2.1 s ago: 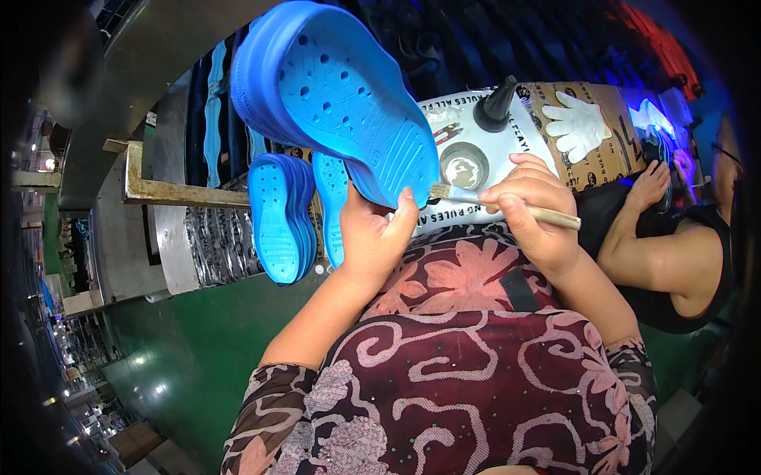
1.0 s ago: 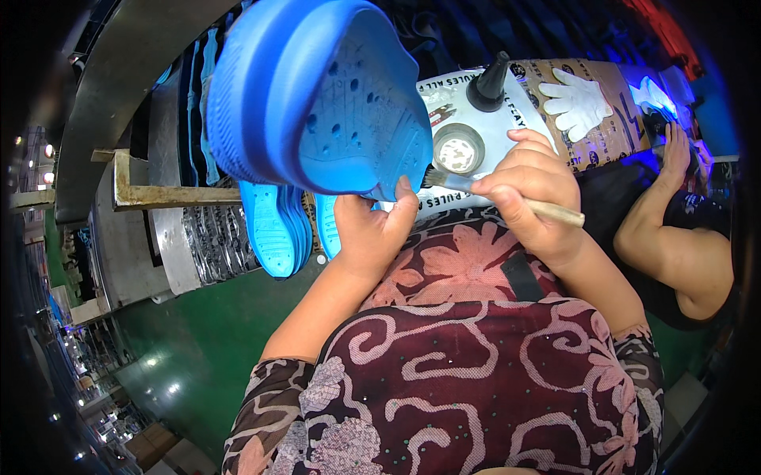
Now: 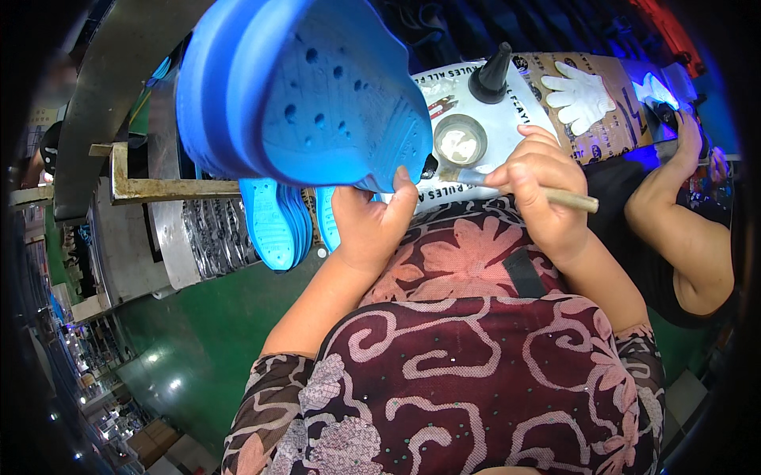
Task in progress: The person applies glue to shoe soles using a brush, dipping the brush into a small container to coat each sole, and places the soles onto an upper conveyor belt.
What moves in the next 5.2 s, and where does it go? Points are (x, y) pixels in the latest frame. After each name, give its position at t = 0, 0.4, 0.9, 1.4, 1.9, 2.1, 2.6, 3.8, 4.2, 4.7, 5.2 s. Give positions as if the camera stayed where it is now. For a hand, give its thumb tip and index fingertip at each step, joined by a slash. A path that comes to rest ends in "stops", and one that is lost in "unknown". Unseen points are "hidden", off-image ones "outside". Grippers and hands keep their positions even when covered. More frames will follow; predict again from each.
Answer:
wooden-handled glue brush: (517, 188) (521, 184) (572, 184) (602, 190) (595, 184) (575, 181) (554, 172) (533, 138) (532, 174) (528, 177) (520, 182)
blue shoe sole: (321, 101) (334, 91) (281, 52) hidden hidden hidden hidden hidden hidden hidden hidden
blue shoe sole: (270, 221) (270, 221) (270, 221) (270, 221) (270, 221) (270, 221) (269, 199) (327, 114) (355, 62) (364, 78) (364, 79)
left hand: (404, 175)/(383, 149) (409, 174)/(384, 141) (387, 151)/(341, 115) unknown
right hand: (500, 179)/(498, 184) (507, 177)/(504, 179) (565, 159)/(550, 173) (606, 172)/(591, 181) (601, 169)/(585, 176) (581, 163)/(560, 173) (562, 149)/(542, 167) (532, 116)/(516, 133) (531, 151)/(513, 166) (519, 160)/(512, 173) (508, 167)/(498, 173)

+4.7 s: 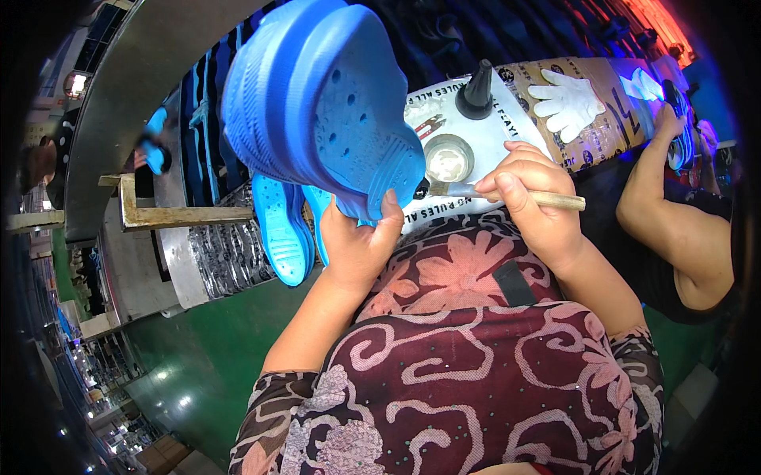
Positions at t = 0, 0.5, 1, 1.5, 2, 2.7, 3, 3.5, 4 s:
wooden-handled glue brush: (507, 195) (498, 201) (493, 206) (506, 202) (505, 199) (529, 191) (555, 189) (587, 190) (555, 179)
blue shoe sole: (339, 119) (341, 119) (349, 118) (340, 118) (359, 110) (341, 103) (418, 72) hidden hidden
left hand: (392, 197)/(382, 180) (395, 195)/(385, 178) (397, 191)/(390, 176) (400, 190)/(388, 177) (404, 192)/(386, 174) (397, 188)/(385, 168) (377, 228)/(358, 149) unknown
right hand: (495, 180)/(491, 192) (485, 187)/(478, 193) (474, 200)/(475, 202) (490, 192)/(484, 196) (491, 184)/(491, 189) (522, 173)/(514, 189) (544, 170)/(533, 183) (586, 174)/(574, 182) (556, 161)/(538, 171)

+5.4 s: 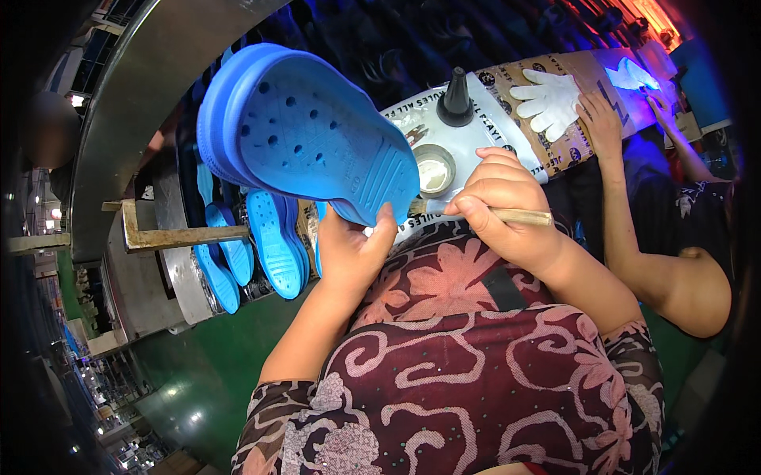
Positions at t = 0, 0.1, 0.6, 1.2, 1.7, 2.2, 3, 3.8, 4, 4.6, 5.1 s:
wooden-handled glue brush: (485, 213) (486, 208) (490, 199) (477, 215) (477, 213) (499, 208) (554, 200) (562, 193) (554, 179) (459, 165) (471, 164)
blue shoe sole: (321, 140) (319, 136) (316, 138) (292, 176) (284, 191) (282, 181) (353, 117) hidden hidden hidden hidden
blue shoe sole: (275, 243) (275, 243) (275, 243) (275, 243) (275, 243) (275, 243) (275, 243) (275, 243) (275, 243) (271, 237) (263, 211)
left hand: (389, 207)/(371, 182) (385, 206)/(368, 183) (389, 205)/(373, 186) (389, 201)/(376, 183) (390, 201)/(378, 182) (389, 202)/(374, 182) (391, 253)/(390, 157) (341, 152)/(333, 130) (259, 268)/(238, 252) (269, 271)/(255, 256) (282, 256)/(291, 246)
right hand: (465, 202)/(463, 213) (469, 198)/(468, 206) (470, 190)/(474, 195) (456, 214)/(462, 211) (460, 208)/(462, 210) (480, 197)/(475, 200) (545, 183)/(535, 196) (562, 175)/(549, 187) (562, 155)/(547, 176) (443, 160)/(450, 166) (456, 156)/(459, 164)

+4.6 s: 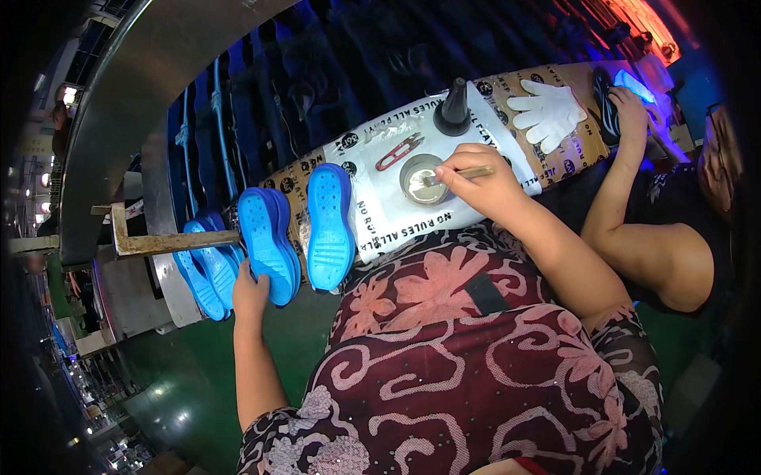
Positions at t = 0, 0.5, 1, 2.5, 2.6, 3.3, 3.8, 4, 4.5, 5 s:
wooden-handled glue brush: (458, 176) (470, 175) (509, 195) (491, 213) (489, 216) (485, 219) (509, 208) (538, 191) (563, 201) (566, 195)
blue shoe sole: (268, 246) (269, 231) (312, 138) (321, 133) (320, 133) (316, 135) (301, 131) (300, 97) outside hidden
left hand: (260, 276)/(245, 260) (276, 264)/(284, 253) (369, 207)/(357, 187) (385, 209)/(369, 184) (385, 209)/(369, 184) (390, 201)/(377, 182) (385, 202)/(365, 177) (373, 197)/(354, 162) unknown
right hand: (442, 171)/(449, 176) (455, 167)/(457, 175) (513, 175)/(493, 189) (477, 205)/(476, 206) (475, 208)/(476, 208) (472, 213)/(474, 212) (500, 193)/(496, 198) (528, 187)/(519, 195) (561, 186)/(551, 196) (571, 177)/(556, 190)

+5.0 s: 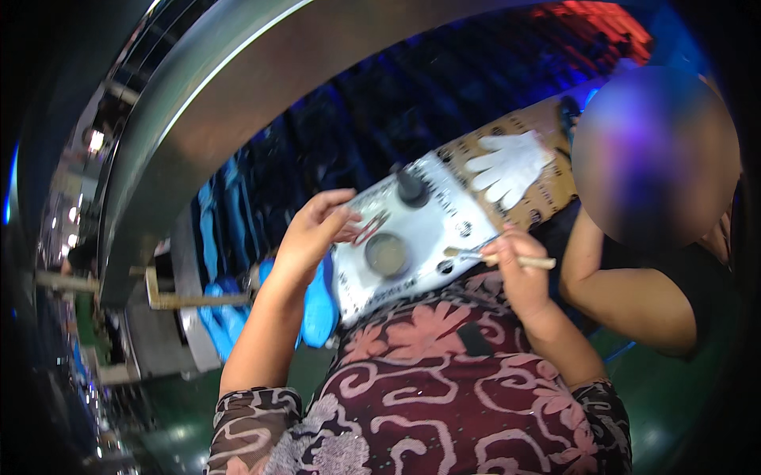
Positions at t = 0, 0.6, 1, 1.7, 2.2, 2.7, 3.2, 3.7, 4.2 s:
wooden-handled glue brush: (499, 258) (433, 253) (434, 252) (402, 296) (408, 287) (407, 295) (403, 295) (415, 292) (472, 273)
blue shoe sole: (319, 303) (325, 293) (311, 280) (287, 223) (284, 227) (283, 233) (278, 229) (293, 236) (298, 234)
left hand: (346, 211)/(350, 196) (308, 319)/(297, 310) (313, 311)/(322, 302) (336, 284)/(314, 257) (338, 287)/(314, 260) (345, 288)/(331, 268) (343, 282)/(317, 261) (344, 287)/(333, 270) (298, 319)/(312, 254)
right hand: (500, 240)/(491, 254) (425, 240)/(425, 252) (427, 235)/(425, 250) (388, 290)/(395, 292) (393, 281)/(400, 282) (391, 292)/(397, 291) (391, 288)/(395, 291) (400, 287)/(408, 287) (464, 258)/(462, 268)

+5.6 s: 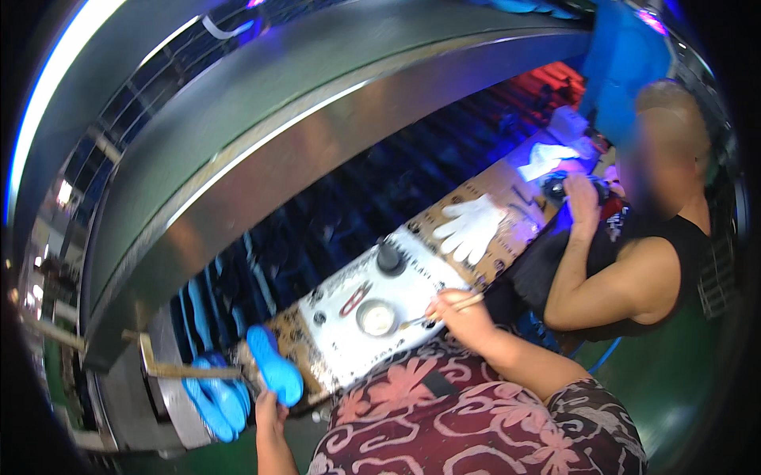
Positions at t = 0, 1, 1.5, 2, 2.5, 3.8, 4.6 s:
wooden-handled glue brush: (440, 312) (411, 330) (411, 328) (404, 338) (404, 341) (463, 306) (468, 292)
blue shoe sole: (275, 365) (291, 293) (291, 295) (285, 294) (279, 296) (389, 294) outside
left hand: (276, 391)/(276, 387) (335, 343)/(315, 322) (337, 347)/(318, 327) (338, 344)/(317, 324) (336, 342)/(317, 324) (355, 370)/(365, 315) (435, 321)/(448, 319)
right hand: (434, 301)/(429, 314) (397, 324)/(402, 332) (394, 328)/(401, 328) (391, 338)/(395, 338) (392, 342)/(395, 340) (456, 299)/(455, 308) (472, 295)/(453, 279)

